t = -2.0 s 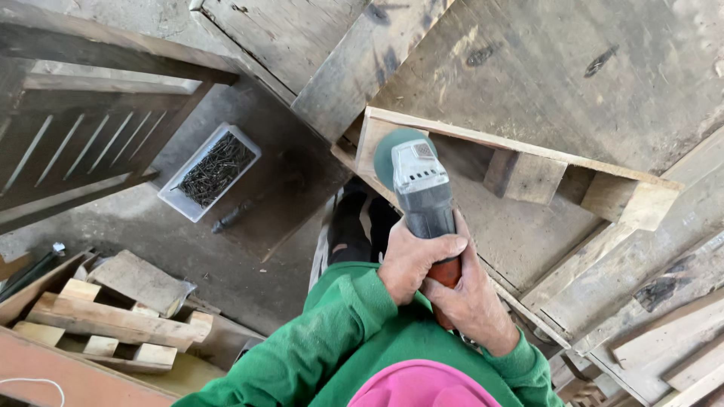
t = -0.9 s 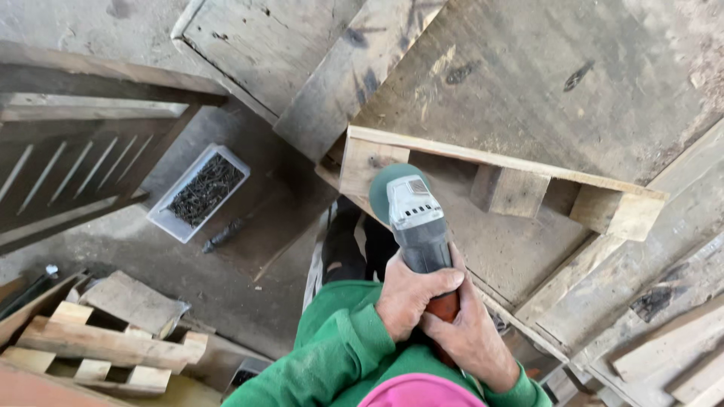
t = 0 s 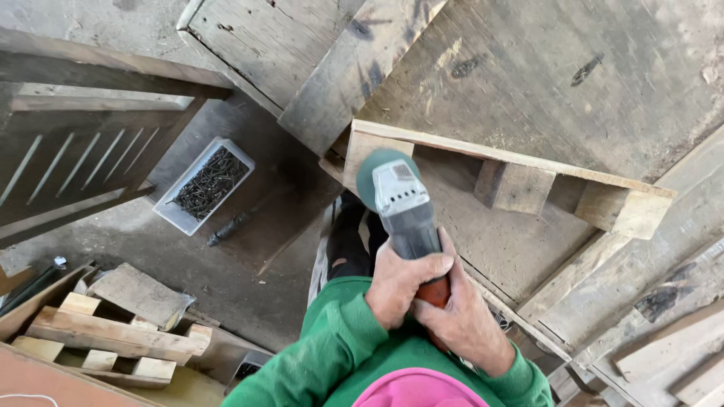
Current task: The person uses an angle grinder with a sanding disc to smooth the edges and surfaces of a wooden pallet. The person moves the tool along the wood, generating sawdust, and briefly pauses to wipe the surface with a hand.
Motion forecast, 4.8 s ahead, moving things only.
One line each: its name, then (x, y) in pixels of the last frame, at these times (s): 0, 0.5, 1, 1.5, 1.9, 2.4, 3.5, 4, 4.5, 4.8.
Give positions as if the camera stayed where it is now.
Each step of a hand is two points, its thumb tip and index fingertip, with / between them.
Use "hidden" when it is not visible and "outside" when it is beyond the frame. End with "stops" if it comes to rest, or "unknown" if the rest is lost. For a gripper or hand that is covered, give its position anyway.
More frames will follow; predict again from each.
angle grinder with green sanding disc: (409, 226) (397, 207) (383, 227) (414, 221) (418, 234) (416, 252) (400, 233) (400, 249) (409, 263) (427, 229)
left hand: (445, 253)/(436, 227) (438, 256)/(429, 237) (416, 243)/(411, 223) (449, 264)/(443, 241) (450, 273)/(441, 251) (452, 270)/(443, 244) (436, 277)/(429, 255) (439, 266)/(433, 242) (442, 300)/(435, 273) (458, 272)/(449, 247)
right hand: (416, 295)/(447, 223) (408, 300)/(437, 226) (393, 298)/(409, 217) (418, 300)/(443, 229) (417, 310)/(443, 241) (414, 314)/(443, 243) (403, 316)/(436, 245) (402, 314)/(430, 240) (414, 336)/(438, 264) (418, 308)/(448, 239)

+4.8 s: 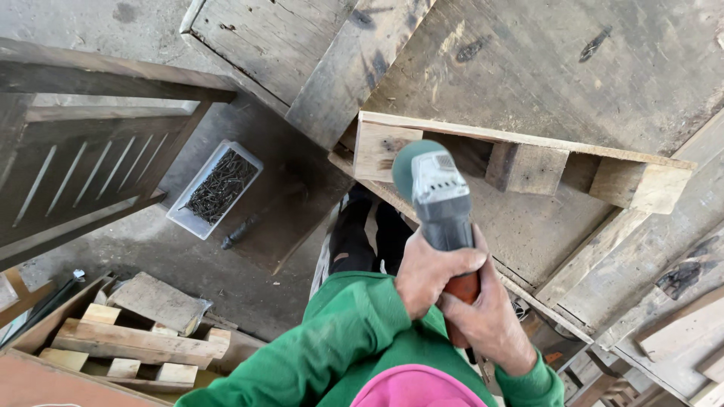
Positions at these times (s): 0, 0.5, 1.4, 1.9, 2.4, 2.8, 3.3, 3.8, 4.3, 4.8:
angle grinder with green sanding disc: (443, 217) (395, 208) (432, 207) (502, 188) (598, 203) (662, 212) (662, 200) (693, 222) (660, 207) (686, 216)
left hand: (479, 257)/(468, 233) (431, 240)/(428, 226) (469, 240)/(462, 228) (536, 221)/(526, 212) (631, 242)/(608, 225) (692, 250)/(670, 237) (686, 240)/(667, 229) (702, 261)/(683, 248) (667, 251)/(650, 235) (711, 265)/(688, 246)
right hand: (439, 297)/(466, 226) (403, 286)/(427, 215) (451, 284)/(469, 212) (513, 272)/(538, 195) (596, 281)/(628, 217) (652, 282)/(689, 229) (645, 266)/(675, 222) (668, 270)/(674, 248) (637, 267)/(648, 227) (653, 276)/(667, 241)

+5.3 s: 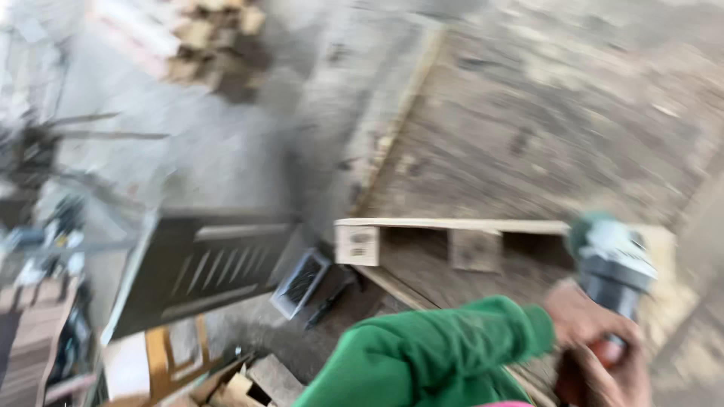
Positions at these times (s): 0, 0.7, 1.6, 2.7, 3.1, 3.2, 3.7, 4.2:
angle grinder with green sanding disc: (613, 280) (476, 267) (428, 311) (404, 301) (409, 302) (415, 297) (419, 327) (410, 319)
left hand: (630, 337)/(606, 330) (499, 318)/(496, 314) (440, 343)/(448, 328) (416, 331)/(423, 318) (422, 334)/(429, 320) (425, 338)/(433, 322) (435, 344)/(442, 329) (429, 348)/(435, 332)
right hand: (582, 335)/(608, 317) (480, 349)/(506, 311) (412, 381)/(458, 324) (400, 364)/(437, 307) (403, 374)/(443, 317) (403, 373)/(445, 318) (410, 389)/(450, 328) (406, 389)/(440, 326)

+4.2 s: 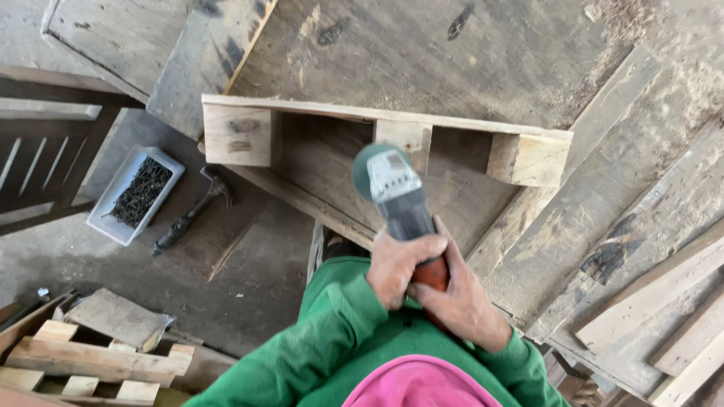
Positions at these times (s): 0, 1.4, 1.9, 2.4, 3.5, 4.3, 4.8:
angle grinder with green sanding disc: (404, 210) (415, 230) (420, 211) (410, 229) (409, 233) (451, 239) (460, 218)
left hand: (439, 238)/(433, 221) (449, 248)/(442, 231) (451, 256)/(445, 240) (444, 255)/(438, 236) (443, 267)/(434, 246) (483, 275)/(471, 254) (495, 250)/(482, 228)
right hand: (412, 285)/(436, 215) (421, 296)/(447, 227) (423, 299)/(449, 236) (413, 295)/(443, 223) (418, 301)/(442, 238) (445, 314)/(474, 251) (453, 292)/(487, 230)

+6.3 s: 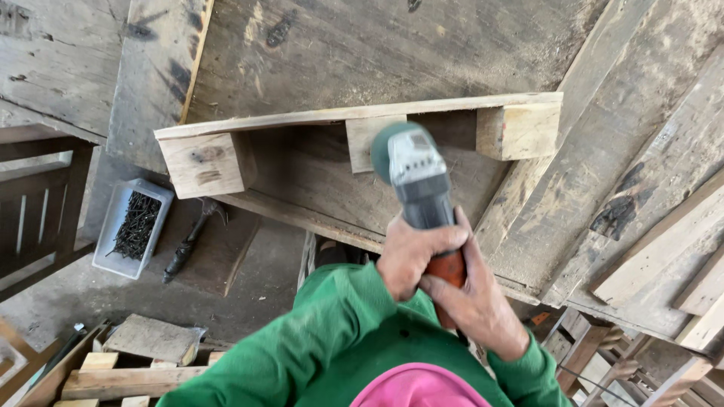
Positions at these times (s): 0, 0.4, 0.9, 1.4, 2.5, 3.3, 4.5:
angle grinder with green sanding disc: (424, 197) (426, 203) (428, 206) (407, 231) (401, 235) (381, 222) (394, 228)
left hand: (459, 244)/(450, 225) (463, 250)/(456, 229) (461, 257)/(455, 234) (443, 254)/(436, 235) (434, 273)/(425, 248) (418, 256)/(410, 237) (430, 266)/(420, 244)
right hand: (426, 281)/(459, 214) (428, 289)/(459, 220) (426, 290)/(461, 221) (409, 302)/(441, 230) (401, 310)/(431, 240) (384, 300)/(412, 227) (391, 306)/(420, 236)

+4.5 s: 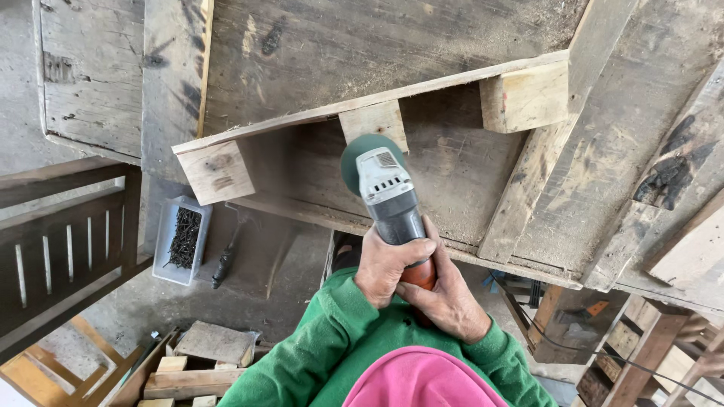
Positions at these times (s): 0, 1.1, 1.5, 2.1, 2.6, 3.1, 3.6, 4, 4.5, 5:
angle grinder with green sanding disc: (394, 213) (388, 208) (412, 190) (371, 218) (428, 220) (413, 244) (396, 259) (373, 271) (395, 245) (433, 206)
left hand: (429, 246)/(421, 226) (422, 244)/(412, 221) (449, 222)/(437, 203) (411, 246)/(406, 231) (441, 272)/(424, 232) (404, 290)/(393, 243) (395, 309)/(385, 263) (397, 309)/(390, 269) (417, 293)/(414, 269) (466, 239)/(460, 223)
right hand: (398, 289)/(425, 219) (394, 287)/(419, 214) (413, 270)/(443, 198) (391, 296)/(405, 216) (387, 286)/(418, 242) (355, 278)/(388, 250) (348, 304)/(382, 266) (343, 321)/(380, 270) (368, 308)/(404, 257) (440, 285)/(461, 206)

